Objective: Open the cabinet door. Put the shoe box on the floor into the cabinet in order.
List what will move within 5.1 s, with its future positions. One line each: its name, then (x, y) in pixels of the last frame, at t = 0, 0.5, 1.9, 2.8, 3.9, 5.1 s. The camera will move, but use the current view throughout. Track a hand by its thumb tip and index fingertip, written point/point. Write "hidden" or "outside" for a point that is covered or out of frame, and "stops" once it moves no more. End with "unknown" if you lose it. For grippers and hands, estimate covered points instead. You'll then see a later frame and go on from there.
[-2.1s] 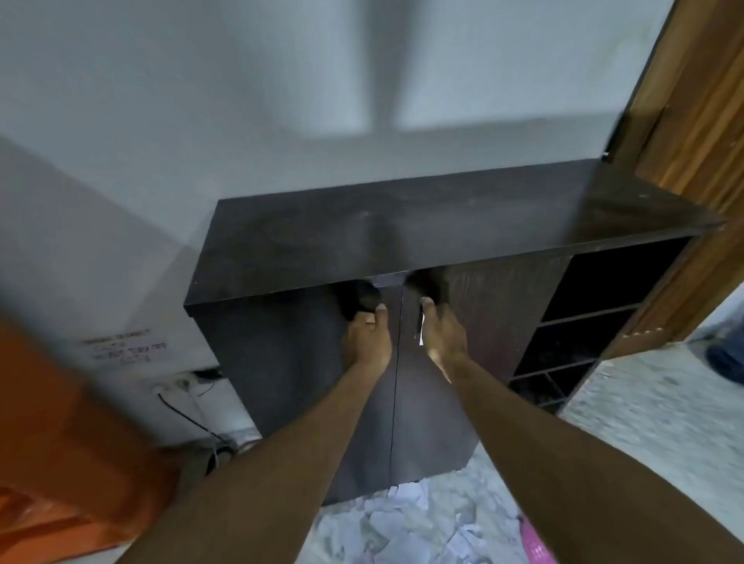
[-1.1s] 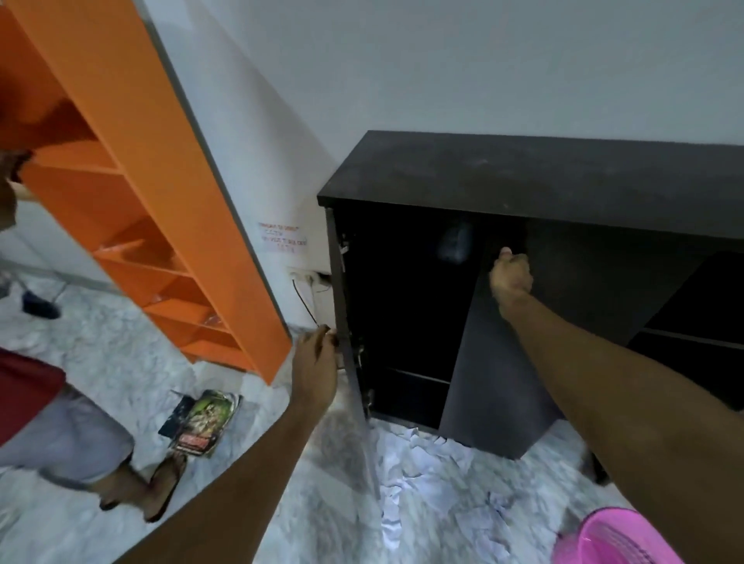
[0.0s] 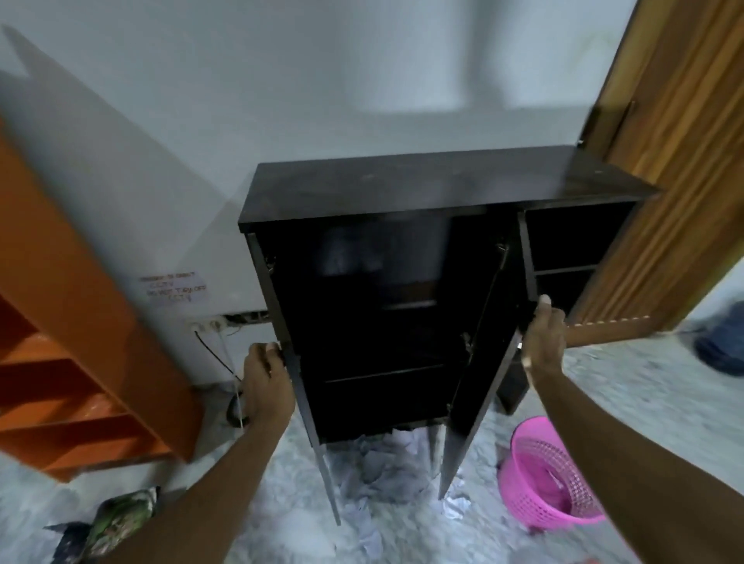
dark left-hinged cabinet door: (298, 378) (294, 385) (209, 375) stops
dark right-hinged cabinet door: (494, 349) (509, 349) (545, 335) (485, 392) stops
black Foamies shoe box: hidden hidden hidden outside outside (403, 462)
left hand: (267, 343)/(280, 356) (312, 419)/(321, 426) (463, 398)/(455, 372) outside outside (375, 440)/(377, 444)
right hand: (547, 300)/(533, 317) (535, 363)/(549, 369) (554, 390)/(562, 377) outside outside (434, 476)/(442, 472)

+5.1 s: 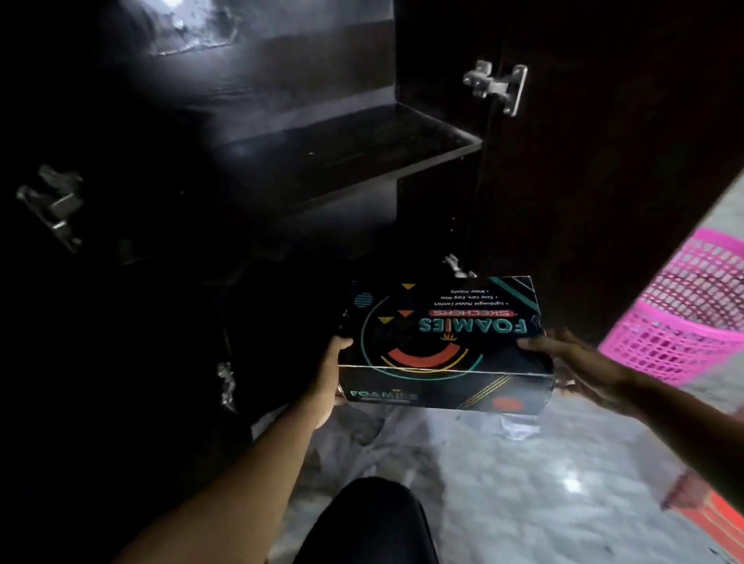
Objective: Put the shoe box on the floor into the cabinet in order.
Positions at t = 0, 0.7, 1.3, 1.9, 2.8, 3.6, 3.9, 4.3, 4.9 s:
black Foamies shoe box: (442, 341) (319, 325) (291, 323) (304, 348) stops
brown shoe box with diamond logo: outside outside outside outside outside outside (561, 433) (381, 302) (288, 299)
left hand: (356, 336)/(361, 349) (269, 348)/(271, 360) (247, 355)/(239, 377) (395, 322)/(392, 333) outside (690, 509)/(691, 516) (453, 386)/(454, 397) (306, 324)/(310, 325) (296, 311)/(281, 288)
right hand: (518, 345)/(515, 341) (366, 309)/(368, 306) (334, 310)/(343, 307) (406, 307)/(410, 295) outside outside (640, 486)/(647, 443) (449, 308)/(450, 297) (340, 282)/(343, 283)

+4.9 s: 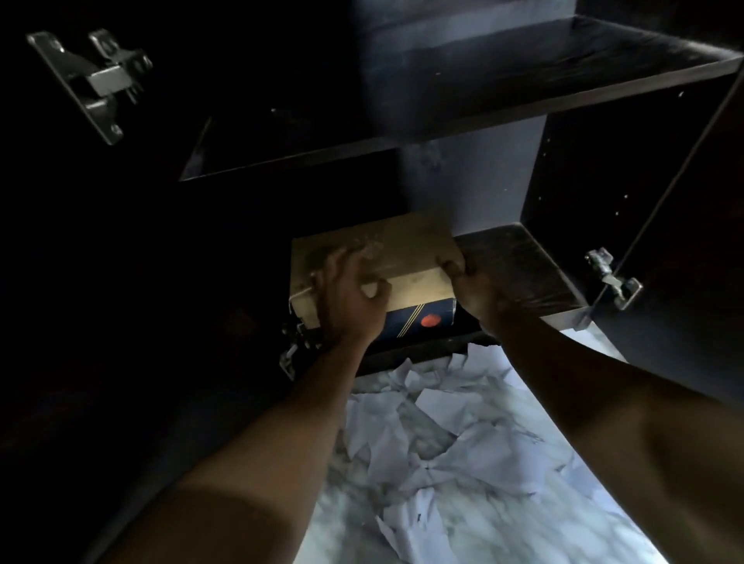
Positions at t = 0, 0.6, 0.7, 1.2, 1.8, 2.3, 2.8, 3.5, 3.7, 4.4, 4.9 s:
brown shoe box with diamond logo: (372, 265) (351, 264) (363, 296) stops
dark Onitsuka Tiger shoe box: hidden hidden hidden hidden hidden hidden hidden (455, 221) (389, 218) (346, 216) (371, 222)
left hand: (379, 282)/(368, 250) (436, 293)/(431, 276) (490, 313)/(488, 292) outside unknown
right hand: (441, 258)/(444, 260) (465, 289)/(464, 279) (513, 306)/(511, 294) outside unknown

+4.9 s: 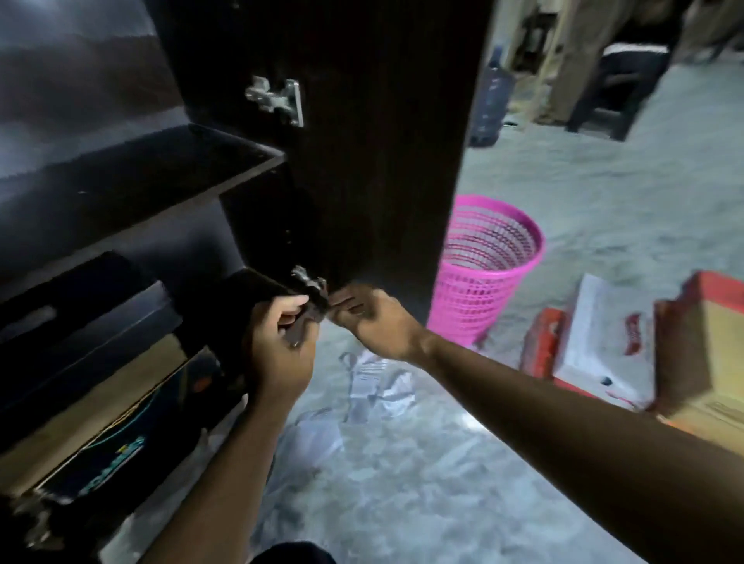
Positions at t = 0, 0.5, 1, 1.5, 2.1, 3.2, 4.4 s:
white and red Skechers shoe box: (608, 343) (608, 343) (621, 351) (602, 357) (590, 362) (469, 434) (266, 314)
left hand: (309, 318)/(307, 301) (586, 384)/(592, 363) (618, 386)/(582, 382) (608, 370)/(567, 373) (592, 374)/(563, 377) (453, 465)/(446, 476) (279, 346)/(271, 362)
right hand: (332, 315)/(330, 311) (635, 386)/(626, 382) (628, 334)/(631, 331) (607, 294)/(610, 295) (595, 308)/(613, 304) (515, 453)/(510, 449) (303, 313)/(311, 323)

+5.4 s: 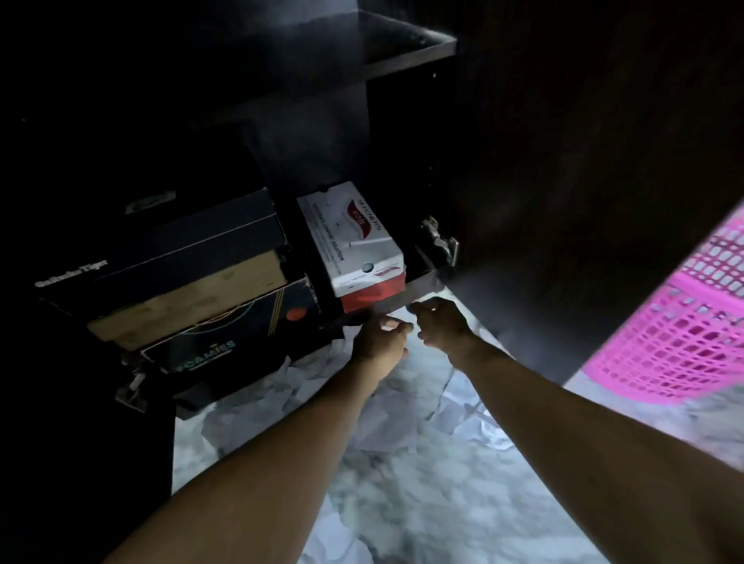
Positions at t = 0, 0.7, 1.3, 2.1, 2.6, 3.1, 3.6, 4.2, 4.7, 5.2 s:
red GoWalk 4 shoe box: outside outside outside outside (402, 459) (343, 227) (335, 213) (326, 205) (325, 215) (325, 215)
left hand: (405, 324)/(407, 329) (740, 547)/(729, 533) (735, 538)/(693, 518) (714, 509)/(628, 501) (391, 296)/(392, 322) (323, 226)/(315, 242) (342, 234)/(327, 250) (322, 263)/(314, 277) (582, 345)/(586, 348) unknown
right hand: (411, 309)/(410, 318) outside outside outside (561, 374)/(572, 427) (413, 232)/(445, 251) (382, 209)/(406, 229) (383, 244)/(389, 242) (618, 352)/(592, 354) unknown

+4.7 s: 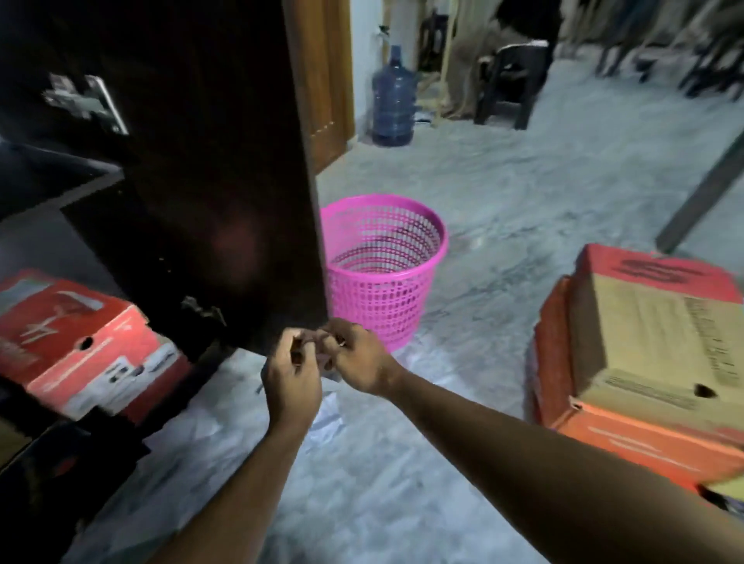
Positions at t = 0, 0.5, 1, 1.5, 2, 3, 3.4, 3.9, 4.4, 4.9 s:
tan and red Skechers Performance shoe box: (663, 343) (663, 343) (688, 346) (695, 346) (651, 326) outside outside outside outside hidden
left hand: (305, 342)/(312, 342) (624, 346)/(607, 334) (619, 347)/(595, 349) (610, 337)/(589, 342) (516, 307)/(512, 331) outside outside outside outside outside
right hand: (322, 336)/(318, 344) outside outside/(738, 426) outside/(731, 394) outside (219, 262)/(219, 260) outside outside outside outside

